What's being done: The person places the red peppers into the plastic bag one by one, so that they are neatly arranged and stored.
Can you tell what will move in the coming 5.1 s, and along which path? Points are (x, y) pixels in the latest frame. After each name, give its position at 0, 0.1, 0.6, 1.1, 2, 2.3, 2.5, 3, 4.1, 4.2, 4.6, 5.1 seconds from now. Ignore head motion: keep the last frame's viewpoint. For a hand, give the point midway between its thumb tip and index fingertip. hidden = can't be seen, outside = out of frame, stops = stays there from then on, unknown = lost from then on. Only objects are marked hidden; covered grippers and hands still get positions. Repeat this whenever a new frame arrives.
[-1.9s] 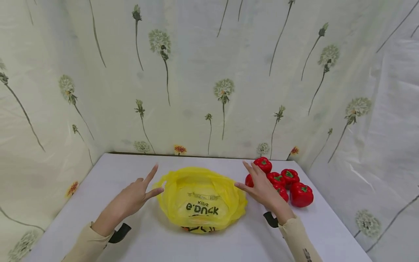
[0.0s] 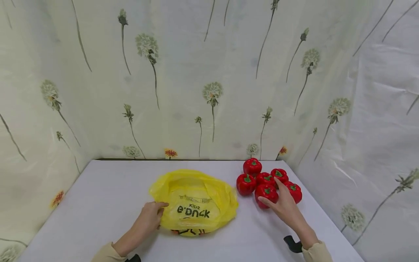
red bell pepper: (266, 195) (266, 195) (266, 194) (266, 195) (266, 196) (265, 195) (261, 195) (263, 194) (266, 195) (265, 195) (267, 195) (252, 188)
left hand: (177, 205) (176, 205) (178, 203) (180, 204) (179, 202) (178, 201) (178, 202) (180, 200) (184, 198) (184, 199) (184, 202) (183, 202)
right hand: (273, 185) (273, 186) (273, 190) (273, 192) (274, 194) (274, 193) (273, 193) (274, 194) (273, 194) (274, 194) (275, 194) (262, 186)

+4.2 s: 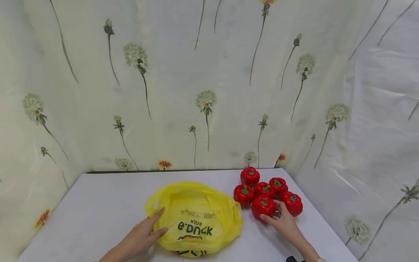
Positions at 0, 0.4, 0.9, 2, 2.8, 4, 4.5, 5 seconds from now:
yellow plastic bag: (194, 218) (196, 219) (195, 219) (192, 217) (191, 212) (188, 209) stops
red bell pepper: (263, 208) (265, 208) (248, 200) (184, 200) (177, 195) stops
left hand: (177, 213) (177, 217) (176, 217) (174, 222) (174, 212) (170, 209) (166, 210) (169, 216)
right hand: (273, 205) (274, 204) (259, 197) (195, 195) (190, 189) (188, 191) stops

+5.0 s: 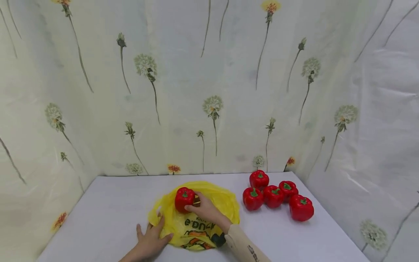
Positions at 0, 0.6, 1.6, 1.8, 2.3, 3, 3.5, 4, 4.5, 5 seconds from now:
left hand: (178, 219) (175, 209) (176, 217) (178, 219) (181, 223) (182, 224) unknown
right hand: (196, 196) (196, 195) (200, 199) (208, 203) (225, 215) (253, 204) (275, 201) (292, 193) (306, 191) (312, 196)

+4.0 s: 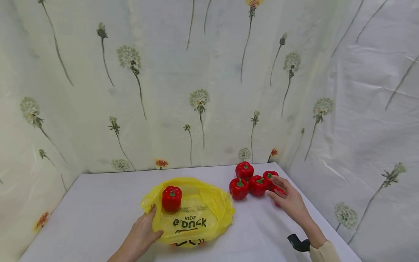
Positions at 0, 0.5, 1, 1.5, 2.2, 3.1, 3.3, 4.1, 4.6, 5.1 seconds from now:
right hand: (275, 182) (288, 179) (293, 185) (290, 190) (290, 192) (291, 192) (291, 191) (295, 192) (297, 191) (298, 188)

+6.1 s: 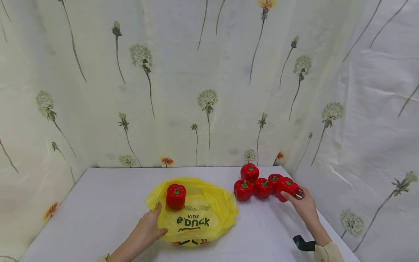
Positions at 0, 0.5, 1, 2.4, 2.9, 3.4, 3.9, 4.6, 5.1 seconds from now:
red bell pepper: (286, 189) (278, 184) (267, 183) (225, 184) (211, 186) (205, 185) (200, 193) (197, 196) (195, 196)
right hand: (295, 186) (287, 182) (278, 180) (236, 182) (222, 182) (216, 182) (211, 189) (210, 192) (208, 194)

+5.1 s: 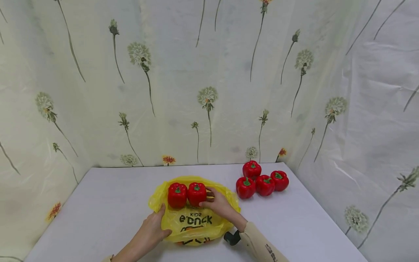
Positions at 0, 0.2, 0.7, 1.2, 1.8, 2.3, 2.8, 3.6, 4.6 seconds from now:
right hand: (210, 193) (211, 191) (216, 184) (223, 177) (223, 177) (228, 183) (242, 182) (254, 178) (257, 181)

